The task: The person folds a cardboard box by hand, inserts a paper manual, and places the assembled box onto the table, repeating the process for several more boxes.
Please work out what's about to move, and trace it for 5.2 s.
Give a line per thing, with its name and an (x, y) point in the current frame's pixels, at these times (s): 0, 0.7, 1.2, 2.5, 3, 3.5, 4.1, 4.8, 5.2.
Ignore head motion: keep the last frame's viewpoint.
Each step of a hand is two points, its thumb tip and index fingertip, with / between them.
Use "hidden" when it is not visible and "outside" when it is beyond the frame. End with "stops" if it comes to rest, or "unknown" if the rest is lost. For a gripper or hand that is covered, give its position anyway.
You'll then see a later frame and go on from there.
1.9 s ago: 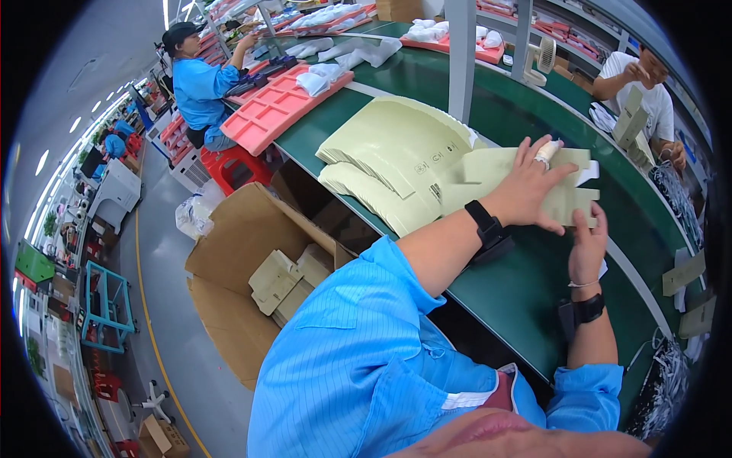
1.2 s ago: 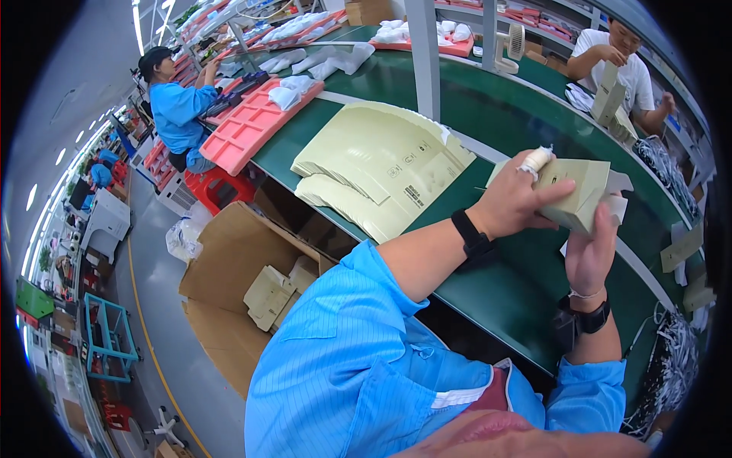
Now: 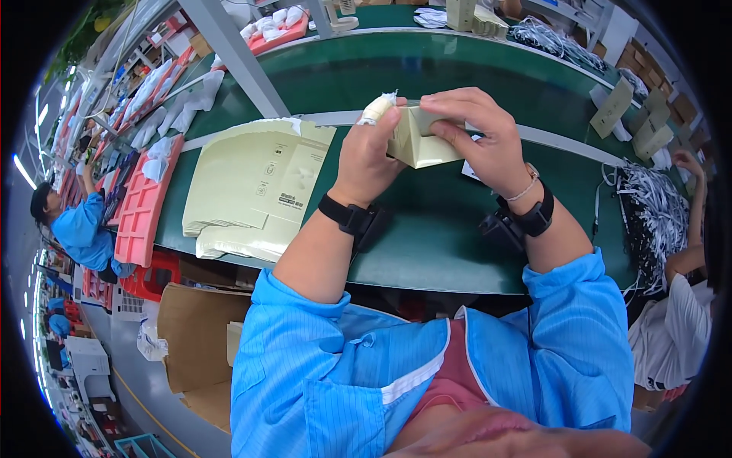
pale green cardboard box: (423, 137) (407, 86) (387, 95) (379, 99) (377, 106) (430, 110) (526, 76) (537, 77) (537, 77)
pale green cardboard box: hidden hidden hidden hidden hidden hidden (265, 168) (332, 134) (383, 104)
white paper manual: (471, 172) (471, 172) (471, 172) (480, 161) (480, 158) (456, 107) hidden hidden hidden
left hand: (418, 148)/(405, 105) (358, 102)/(379, 93) (352, 106)/(363, 99) (390, 123)/(354, 92) (394, 123)/(360, 90) (418, 157)/(402, 102) (340, 127)/(312, 101) (390, 143)/(389, 96) (388, 144)/(358, 72)
right hand: (440, 131)/(427, 104) (416, 173)/(387, 173) (413, 191)/(409, 198) (477, 181)/(481, 166) (478, 164)/(482, 156) (457, 106)/(452, 98) (504, 64)/(510, 59) (418, 123)/(415, 96) (430, 107)/(423, 69)

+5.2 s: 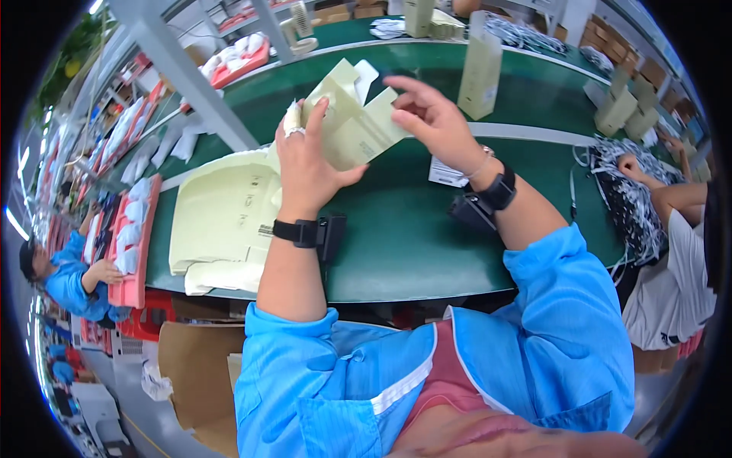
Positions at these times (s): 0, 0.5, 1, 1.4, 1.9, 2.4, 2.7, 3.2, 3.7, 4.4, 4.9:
pale green cardboard box: (349, 126) (367, 143) (367, 154) (365, 162) (358, 160) (343, 114) (338, 129) (342, 130) (394, 125) (454, 62) (480, 62)
white paper manual: (446, 173) (446, 173) (446, 173) (446, 173) (446, 173) (446, 173) (434, 171) (416, 93) hidden hidden hidden
left hand: (359, 163)/(322, 98) (388, 162)/(334, 126) (383, 165)/(363, 126) (383, 167)/(359, 133) (380, 166)/(360, 129) (353, 152)/(299, 107) (366, 146)/(317, 111) (367, 156)/(324, 113) (374, 174)/(345, 119) (361, 163)/(358, 143) (351, 168)/(349, 151)
right hand: (393, 123)/(383, 86) (398, 151)/(391, 89) (395, 146)/(381, 88) (395, 155)/(368, 125) (385, 148)/(365, 125) (399, 142)/(386, 97) (426, 190)/(415, 164) (441, 117)/(442, 108) (389, 152)/(394, 139) (438, 73)/(445, 48) (363, 195)/(351, 175)

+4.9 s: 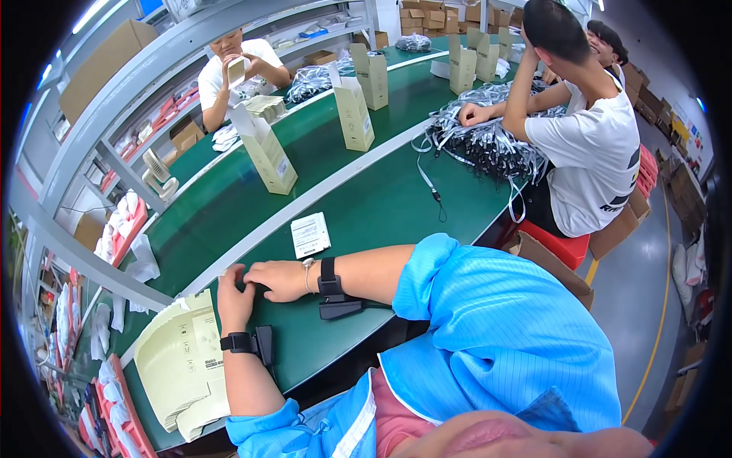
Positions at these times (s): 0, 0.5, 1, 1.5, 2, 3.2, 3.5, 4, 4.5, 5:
left hand: (248, 280)/(239, 267) (257, 288)/(249, 272) (264, 291)/(255, 269) stops
right hand: (267, 296)/(250, 285) (269, 301)/(253, 292) (271, 299)/(259, 295) stops

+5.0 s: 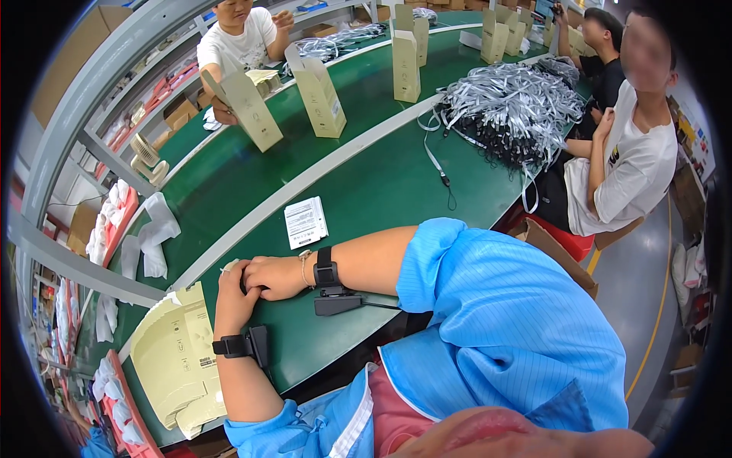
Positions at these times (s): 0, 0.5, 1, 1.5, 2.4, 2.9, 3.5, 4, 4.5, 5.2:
pale green cardboard box: hidden hidden (194, 343) (194, 343) (201, 322) (195, 262) (200, 274) (214, 278) (206, 282) (171, 271)
left hand: (255, 286)/(246, 263) (255, 287)/(246, 262) (262, 284)/(253, 261) (229, 281)/(212, 258) (245, 269)/(218, 243) (233, 282)/(175, 251) (232, 293)/(182, 284) (187, 302)/(183, 269) (239, 273)/(197, 260) (209, 267)/(154, 265)
right hand: (264, 296)/(253, 293) (265, 294)/(254, 293) (270, 291)/(259, 289) (269, 290)/(255, 288) (248, 261)/(238, 246) (224, 237)/(212, 205) (218, 305)/(192, 231) (218, 285)/(190, 234) (224, 273)/(194, 253) (230, 266)/(187, 242)

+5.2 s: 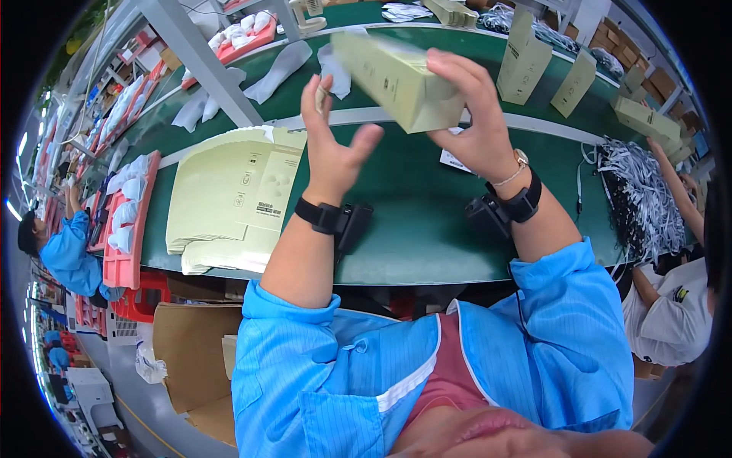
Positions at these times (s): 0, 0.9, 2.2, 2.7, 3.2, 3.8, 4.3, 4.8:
pale green cardboard box: (400, 82) (387, 112) (441, 57) (493, 58) stops
pale green cardboard box: (263, 185) (263, 185) (262, 182) (299, 156) (364, 88) (384, 131) (384, 135) (365, 119)
white paper manual: (455, 157) (445, 64) hidden hidden hidden hidden hidden hidden
left hand: (376, 120)/(320, 76) (384, 137)/(344, 89) (310, 139)/(294, 117) (377, 136)/(372, 99) (382, 147)/(335, 71) (385, 140)/(380, 112) (385, 143)/(359, 104) (342, 108)/(342, 84)
right hand: (415, 132)/(409, 78) (464, 88)/(449, 77) (469, 47)/(475, 35) (387, 135)/(376, 114) (414, 84)/(425, 31) (413, 107)/(392, 52) (396, 131)/(377, 95) (413, 159)/(391, 132)

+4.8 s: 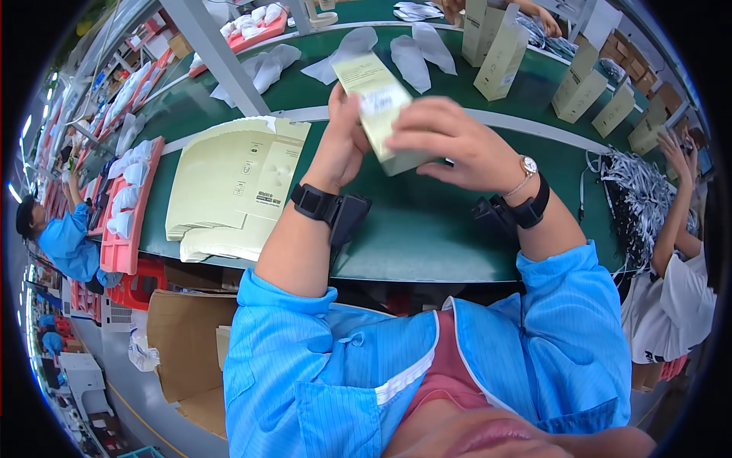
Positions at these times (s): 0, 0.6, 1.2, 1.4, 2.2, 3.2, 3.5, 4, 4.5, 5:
pale green cardboard box: (383, 112) (372, 105) (406, 105) (391, 101) (416, 41) stops
pale green cardboard box: (265, 175) (265, 175) (265, 175) (265, 175) (257, 173) (360, 71) (407, 123) (382, 119) (381, 112) (366, 95)
left hand: (360, 100)/(357, 77) (377, 109)/(338, 87) (414, 148)/(383, 95) (401, 134)/(368, 90) (322, 126)/(301, 101) (381, 127)/(320, 66) (398, 143)/(387, 98) (396, 142)/(370, 87) (393, 133)/(357, 76) (365, 104)/(318, 78)
right hand: (426, 155)/(407, 127) (464, 161)/(464, 144) (448, 123)/(438, 109) (419, 109)/(416, 88) (422, 88)/(427, 62) (435, 91)/(420, 42) (426, 101)/(410, 63) (416, 128)/(394, 90) (407, 129)/(392, 80) (450, 168)/(444, 143)

